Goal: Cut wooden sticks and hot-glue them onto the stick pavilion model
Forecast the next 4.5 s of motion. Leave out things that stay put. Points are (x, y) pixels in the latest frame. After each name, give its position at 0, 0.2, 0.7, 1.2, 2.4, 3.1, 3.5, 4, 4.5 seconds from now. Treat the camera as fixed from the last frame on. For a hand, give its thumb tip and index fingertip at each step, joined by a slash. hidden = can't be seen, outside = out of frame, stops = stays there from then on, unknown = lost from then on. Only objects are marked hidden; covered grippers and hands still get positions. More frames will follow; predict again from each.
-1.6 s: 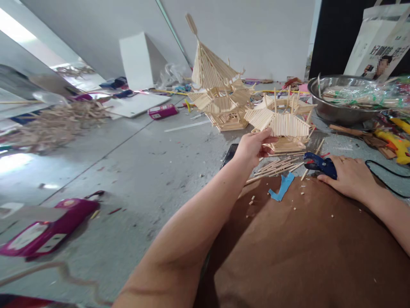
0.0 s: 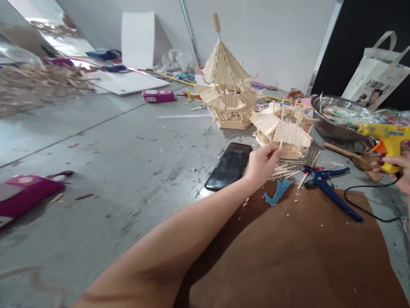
yellow hot glue gun: (388, 138) (356, 119) (328, 119) (312, 128) (299, 136) (300, 135) (301, 134) (300, 136) (318, 127)
short wooden stick: (281, 144) (279, 142) (277, 141) (281, 148) (287, 154) (287, 154) (287, 154) (287, 154) (280, 144)
left hand: (281, 150)/(280, 156) (280, 149)/(279, 154) (277, 146)/(276, 150) (279, 153)/(278, 159) (285, 159)/(282, 165) (286, 159)/(282, 165) (286, 159)/(282, 165) (286, 159)/(282, 165) (280, 149)/(279, 157)
right hand: (379, 159)/(381, 154) (350, 142)/(347, 136) (322, 141)/(317, 135) (313, 141)/(311, 146) (301, 148)/(304, 153) (301, 146)/(308, 153) (301, 146)/(308, 154) (301, 148)/(303, 151) (320, 135)/(317, 138)

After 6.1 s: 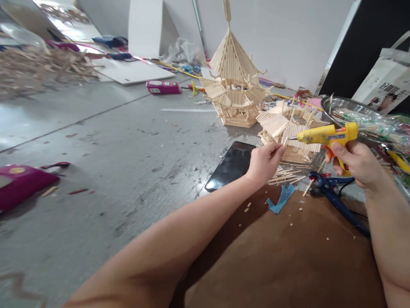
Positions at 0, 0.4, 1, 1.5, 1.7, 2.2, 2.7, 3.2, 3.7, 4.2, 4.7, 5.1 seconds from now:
yellow hot glue gun: (331, 137) (332, 136) (328, 137) (326, 137) (323, 136) (317, 137) (317, 137) (317, 137) (317, 137) (317, 137) (318, 137) (324, 135)
short wooden stick: (285, 142) (280, 139) (281, 138) (281, 136) (282, 136) (281, 136) (281, 135) (281, 136) (281, 136) (281, 136) (280, 136) (277, 137)
left hand: (284, 148)/(283, 154) (279, 144)/(276, 154) (279, 144)/(278, 155) (280, 142)/(281, 150) (280, 142)/(282, 150) (281, 141)/(282, 151) (279, 142)/(282, 150) (280, 142)/(283, 150) (280, 142)/(282, 151) (279, 143)/(282, 150) (277, 142)/(283, 148) (274, 141)/(279, 151)
right hand: (331, 144)/(329, 150) (332, 144)/(329, 150) (327, 144)/(326, 151) (325, 144)/(323, 151) (321, 145)/(319, 150) (314, 148)/(313, 155) (313, 148)/(313, 155) (312, 148)/(316, 160) (313, 148)/(314, 156) (313, 147)/(312, 155) (315, 147)/(314, 155) (320, 145)/(317, 149)

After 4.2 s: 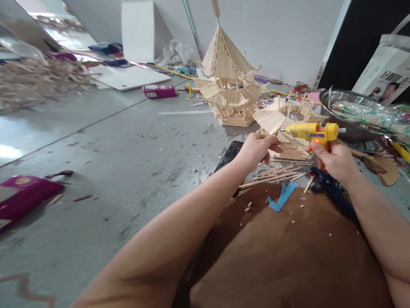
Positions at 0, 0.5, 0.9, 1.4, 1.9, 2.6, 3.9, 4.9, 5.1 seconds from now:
yellow hot glue gun: (315, 132) (316, 132) (323, 130) (387, 151) (409, 157) (403, 155) (401, 166) (407, 179) (407, 179)
blue cutting pliers: (330, 183) (330, 183) (330, 183) (330, 183) (330, 183) (330, 183) (330, 183) (344, 168) (353, 163)
left hand: (276, 140)/(280, 147) (275, 139)/(282, 145) (272, 138)/(277, 148) (283, 164)/(279, 169) (262, 163)/(260, 162) (264, 173)/(262, 172) (256, 166)/(256, 167) (258, 164)/(260, 165) (260, 166)/(262, 166)
right hand: (311, 143)/(312, 151) (313, 143)/(313, 151) (318, 140)/(316, 144) (369, 148)/(356, 147) (398, 153)/(384, 157) (396, 154)/(384, 156) (391, 165)/(403, 174) (346, 181)/(351, 178) (352, 174)/(357, 172)

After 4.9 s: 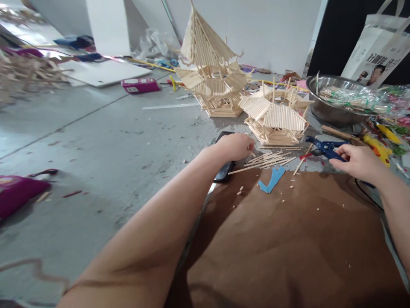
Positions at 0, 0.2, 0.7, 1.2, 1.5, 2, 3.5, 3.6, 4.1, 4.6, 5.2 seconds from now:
blue cutting pliers: (329, 150) (337, 143) (320, 154) (317, 158) stops
left hand: (247, 152)/(250, 153) (249, 154)/(252, 155) (243, 153)/(243, 156) (243, 147)/(245, 148) (242, 143)/(245, 136) (241, 145)/(243, 137) (301, 175)/(301, 179) (300, 175)/(300, 182) (299, 174)/(298, 184) (302, 176)/(299, 186) (305, 169)/(302, 181)
right hand: (331, 162)/(336, 160) (337, 155)/(342, 152) (323, 164)/(328, 162) (320, 168)/(325, 167) (320, 169)/(325, 168) (320, 169)/(325, 168) (305, 173)/(305, 178) (305, 173)/(305, 178) (303, 172)/(301, 176) (303, 172)/(302, 177) (306, 165)/(305, 171)

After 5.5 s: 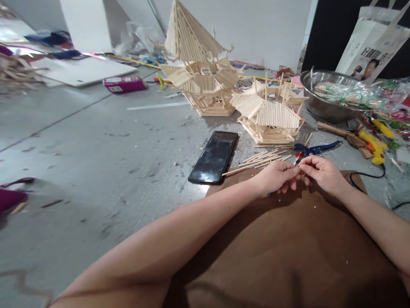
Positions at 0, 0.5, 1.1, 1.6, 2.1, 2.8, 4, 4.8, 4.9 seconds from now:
short wooden stick: (299, 166) (284, 141) (255, 122) (254, 122) (255, 122) (255, 122) (255, 121) (275, 131) (291, 152)
left hand: (301, 169)/(297, 180) (284, 148)/(284, 156) (254, 128)/(254, 141) (252, 127)/(254, 137) (253, 125)/(256, 133) (255, 124)/(257, 132) (255, 126)/(253, 137) (272, 140)/(267, 152) (286, 158)/(281, 168)
right hand: (299, 166)/(299, 169) (304, 162)/(303, 160) (297, 170)/(297, 172) (297, 171)/(296, 173) (297, 171)/(297, 173) (297, 172)/(297, 174) (295, 172)/(296, 175) (303, 163)/(302, 162) (306, 161)/(304, 155)

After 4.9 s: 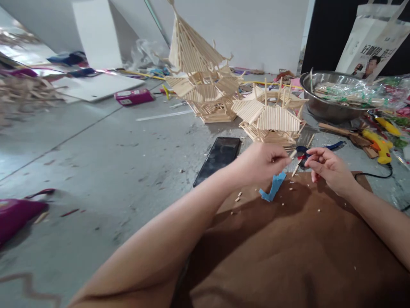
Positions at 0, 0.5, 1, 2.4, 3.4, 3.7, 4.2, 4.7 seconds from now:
blue cutting pliers: (313, 151) (313, 151) (313, 151) (337, 137) (307, 161) stops
short wooden stick: (293, 155) (299, 172) (297, 166) hidden hidden hidden hidden hidden
left hand: (288, 161)/(283, 172) (294, 181)/(294, 188) (294, 171)/(293, 177) (303, 174)/(299, 182) (288, 162)/(292, 164) (286, 164)/(291, 167) (286, 164)/(287, 172) (290, 164)/(289, 171)
right hand: (308, 164)/(306, 157) (302, 173)/(302, 175) (305, 167)/(307, 165) (333, 150)/(319, 145) (312, 174)/(309, 156) (311, 175)/(309, 159) stops

